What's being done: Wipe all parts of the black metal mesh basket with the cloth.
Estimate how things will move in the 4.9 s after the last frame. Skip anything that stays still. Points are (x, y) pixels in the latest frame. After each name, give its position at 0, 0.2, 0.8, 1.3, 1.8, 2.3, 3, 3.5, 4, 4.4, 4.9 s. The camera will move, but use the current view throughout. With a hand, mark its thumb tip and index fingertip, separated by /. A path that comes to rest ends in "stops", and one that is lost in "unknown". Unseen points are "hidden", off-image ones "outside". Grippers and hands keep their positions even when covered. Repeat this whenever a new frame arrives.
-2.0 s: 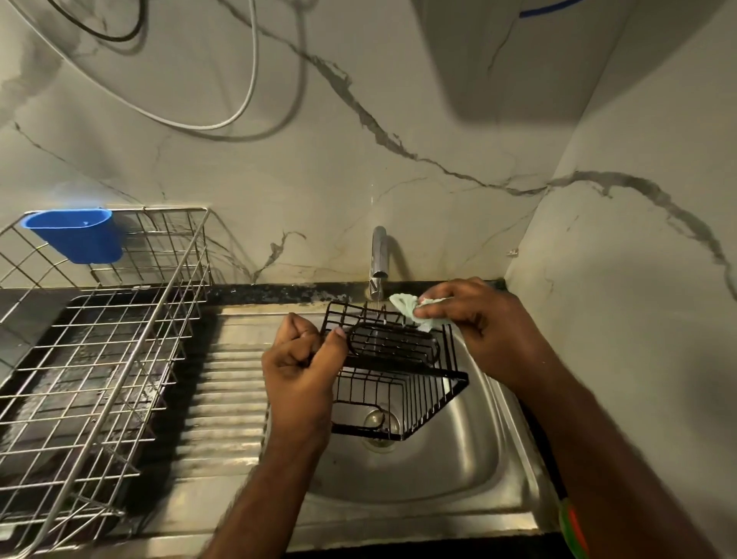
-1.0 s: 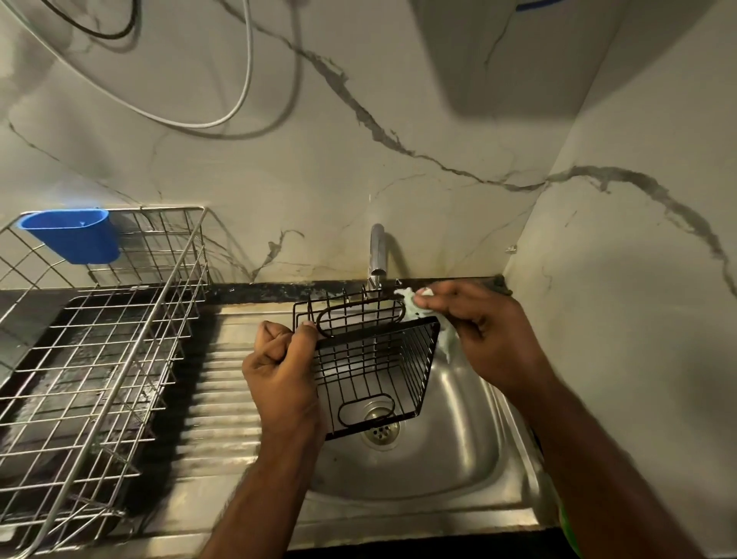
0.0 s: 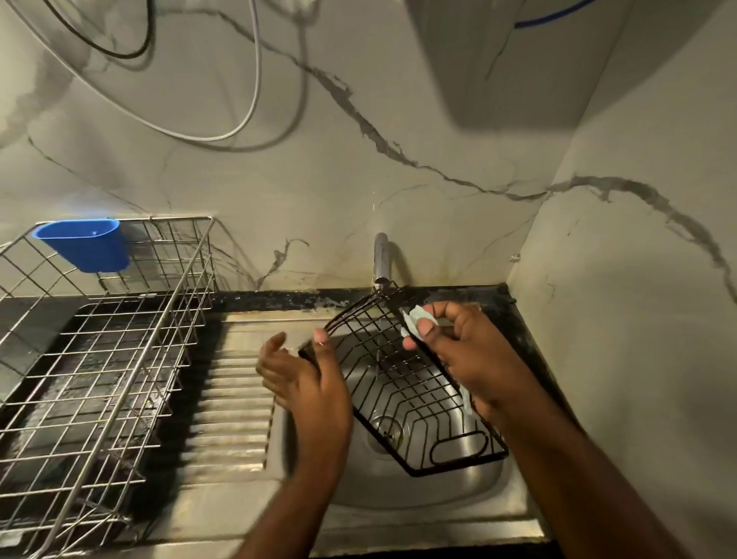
black metal mesh basket: (403, 386) (402, 383) (412, 400) (407, 408) (379, 381) (387, 378) (345, 353) (372, 369) (347, 355) (369, 372) (359, 380)
small pale green cloth: (419, 320) (406, 336) (429, 303) (388, 304) (401, 339) (385, 319) (396, 343) (351, 294) (412, 355) (358, 310) (368, 360)
left hand: (320, 329)/(298, 333) (386, 333)/(402, 343) (367, 335)/(391, 348) (371, 332)/(393, 336) (315, 315)/(343, 325) (336, 312)/(365, 322) (268, 315)/(296, 318) (314, 320)/(341, 324) (276, 322)/(300, 320) (318, 326)/(343, 324) (299, 326)/(326, 324)
right hand: (421, 321)/(415, 312) (404, 336)/(400, 327) (436, 314)/(428, 300) (409, 344)/(387, 320) (430, 358)/(401, 339) (400, 325)/(380, 286) (415, 349)/(391, 350) (359, 296)/(343, 293) (421, 365)/(405, 361) (375, 314)/(354, 290) (356, 377)/(363, 370)

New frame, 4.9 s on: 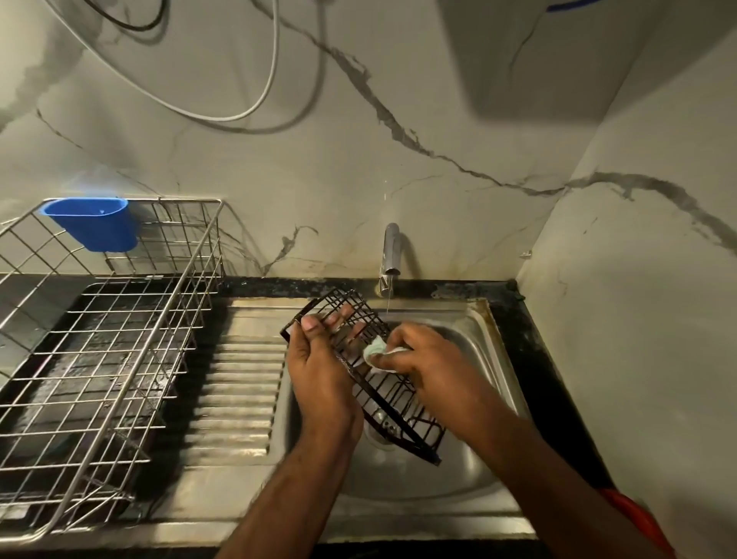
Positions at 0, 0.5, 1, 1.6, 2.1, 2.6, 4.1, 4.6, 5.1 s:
black metal mesh basket: (368, 371) (372, 366) (362, 342) (362, 339) (359, 344) (382, 353) (343, 330) (337, 326) (334, 323)
small pale green cloth: (379, 352) (347, 323) (368, 325) (402, 317) (397, 342) (352, 290) (376, 334) (401, 357) (419, 357)
left hand: (310, 314)/(337, 314) (316, 298)/(342, 295) (290, 288)/(315, 283) (280, 292)/(308, 285) (276, 296)/(299, 285) (312, 296)/(341, 292) (252, 298)/(296, 280) (231, 308)/(267, 280) (234, 314)/(259, 284)
right hand: (367, 368)/(373, 361) (343, 327)/(354, 334) (371, 326)/(360, 322) (415, 321)/(388, 302) (401, 348)/(391, 348) (349, 294)/(348, 293) (395, 354)/(367, 350) (423, 381)/(393, 370) (440, 370)/(411, 362)

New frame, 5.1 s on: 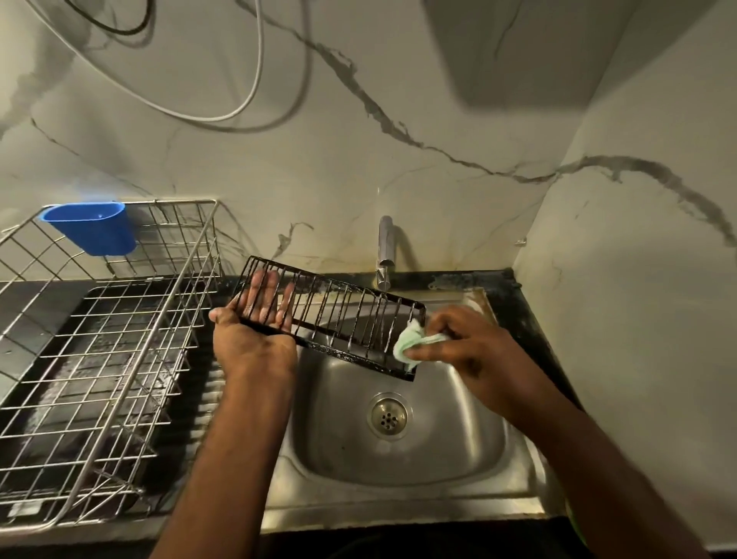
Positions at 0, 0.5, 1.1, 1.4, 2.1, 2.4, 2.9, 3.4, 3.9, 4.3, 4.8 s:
black metal mesh basket: (329, 315) (338, 325) (391, 334) (394, 348) (401, 353) (393, 348) (385, 347) (388, 340) (397, 343) (398, 342) (389, 337)
small pale green cloth: (412, 342) (440, 334) (427, 321) (439, 326) (412, 290) (416, 301) (409, 341) (391, 289) (407, 294) (429, 283) (396, 306)
left hand: (231, 309)/(255, 279) (238, 314)/(271, 284) (356, 297)/(392, 306) (353, 298)/(376, 306) (378, 282)/(397, 304) (357, 275)/(378, 296) (345, 274)/(365, 295) (341, 266)/(365, 283) (348, 266)/(373, 284) (344, 269)/(369, 287) (327, 270)/(355, 286)
right hand: (433, 355)/(404, 347) (442, 343)/(434, 327) (430, 326)/(426, 310) (446, 323)/(433, 304) (439, 306)/(421, 278) (434, 328)/(419, 304) (408, 332)/(395, 324) (418, 327)/(397, 281) (433, 307)/(406, 292) (442, 281)/(435, 260) (415, 321)/(404, 309)

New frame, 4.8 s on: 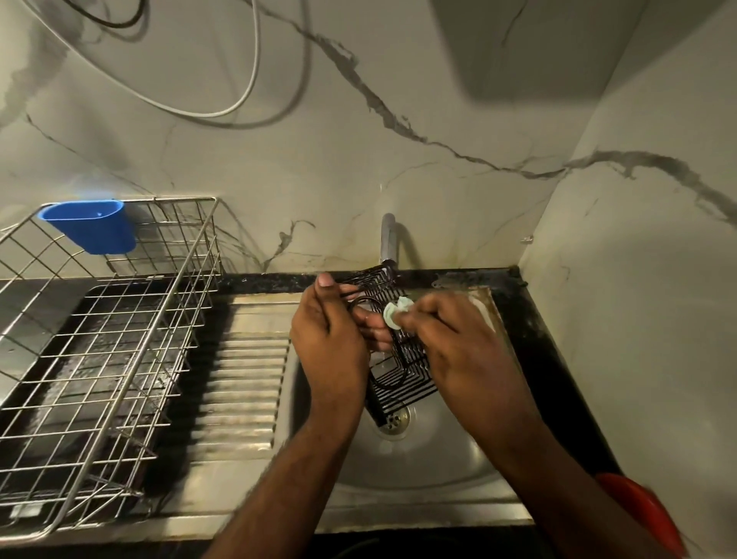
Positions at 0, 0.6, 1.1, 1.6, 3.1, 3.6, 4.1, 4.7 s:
black metal mesh basket: (389, 343) (357, 334) (392, 356) (340, 316) (356, 315) (390, 330) (379, 312) (382, 316)
small pale green cloth: (397, 311) (401, 350) (374, 280) (393, 332) (383, 340) (373, 328) (458, 308) (432, 309)
left hand: (325, 274)/(355, 290) (280, 281)/(316, 289) (331, 280)/(362, 296) (263, 266)/(298, 271) (272, 315)/(277, 302) (293, 330)/(301, 328) (282, 320)/(276, 321) (286, 288)/(348, 286)
right hand: (416, 327)/(405, 314) (417, 362)/(398, 356) (388, 284)/(375, 266) (407, 342)/(394, 328) (399, 358)/(384, 336) (403, 340)/(383, 320) (475, 307)/(474, 290) (444, 310)/(444, 302)

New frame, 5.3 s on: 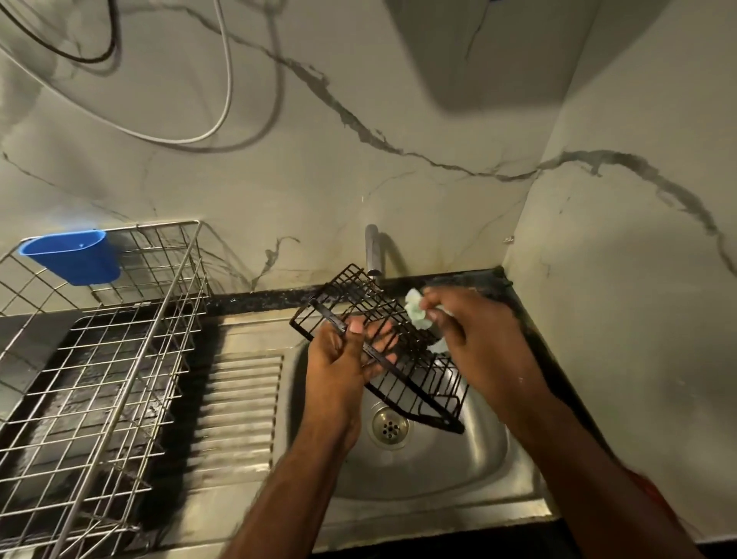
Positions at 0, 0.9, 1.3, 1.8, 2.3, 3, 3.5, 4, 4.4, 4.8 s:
black metal mesh basket: (386, 348) (397, 356) (416, 358) (397, 345) (351, 326) (351, 329) (369, 331) (344, 324) (352, 317) (321, 297)
small pale green cloth: (418, 309) (398, 312) (409, 264) (384, 272) (385, 336) (371, 333) (377, 235) (381, 343) (360, 311) (371, 362)
left hand: (358, 320)/(362, 317) (378, 309)/(388, 305) (386, 312)/(395, 308) (375, 308)/(388, 300) (327, 294)/(339, 294) (337, 290)/(345, 293) (345, 287)/(363, 296) (303, 270)/(329, 283) (304, 259)/(330, 268) (279, 251)/(305, 254)
right hand: (434, 310)/(419, 298) (422, 324)/(406, 297) (440, 269)/(414, 240) (403, 288)/(391, 270) (402, 352)/(397, 352) (381, 331)/(359, 308) (401, 238)/(390, 217) (398, 343)/(384, 345) (384, 318)/(369, 311) (396, 381)/(371, 375)

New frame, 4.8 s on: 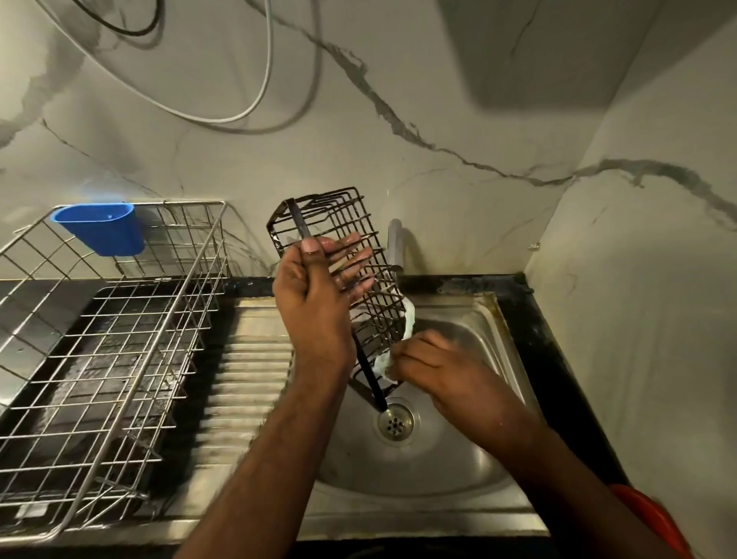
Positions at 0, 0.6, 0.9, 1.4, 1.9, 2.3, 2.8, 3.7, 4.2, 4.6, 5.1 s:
black metal mesh basket: (346, 288) (336, 300) (318, 305) (303, 320) (312, 326) (367, 331) (410, 331) (392, 330) (381, 330) (356, 321) (330, 320)
small pale green cloth: (389, 358) (374, 362) (377, 349) (365, 345) (380, 369) (397, 327) (484, 329) (438, 310) (404, 329) (409, 348) (424, 340)
left hand: (309, 238)/(333, 243) (277, 256)/(304, 253) (258, 267)/(280, 262) (238, 285)/(256, 280) (257, 288)/(277, 285) (304, 294)/(329, 289) (332, 294)/(359, 289) (318, 280)/(344, 274) (309, 280)/(339, 277) (280, 282)/(306, 276) (246, 305)/(263, 291)
right hand: (413, 380)/(389, 371) (386, 380)/(366, 365) (392, 356)/(378, 335) (376, 356)/(368, 339) (404, 388)/(378, 366) (419, 340)/(402, 315) (498, 331)/(491, 323) (455, 319)/(440, 283) (442, 349)/(414, 324) (444, 363)/(413, 341) (456, 362)/(425, 343)

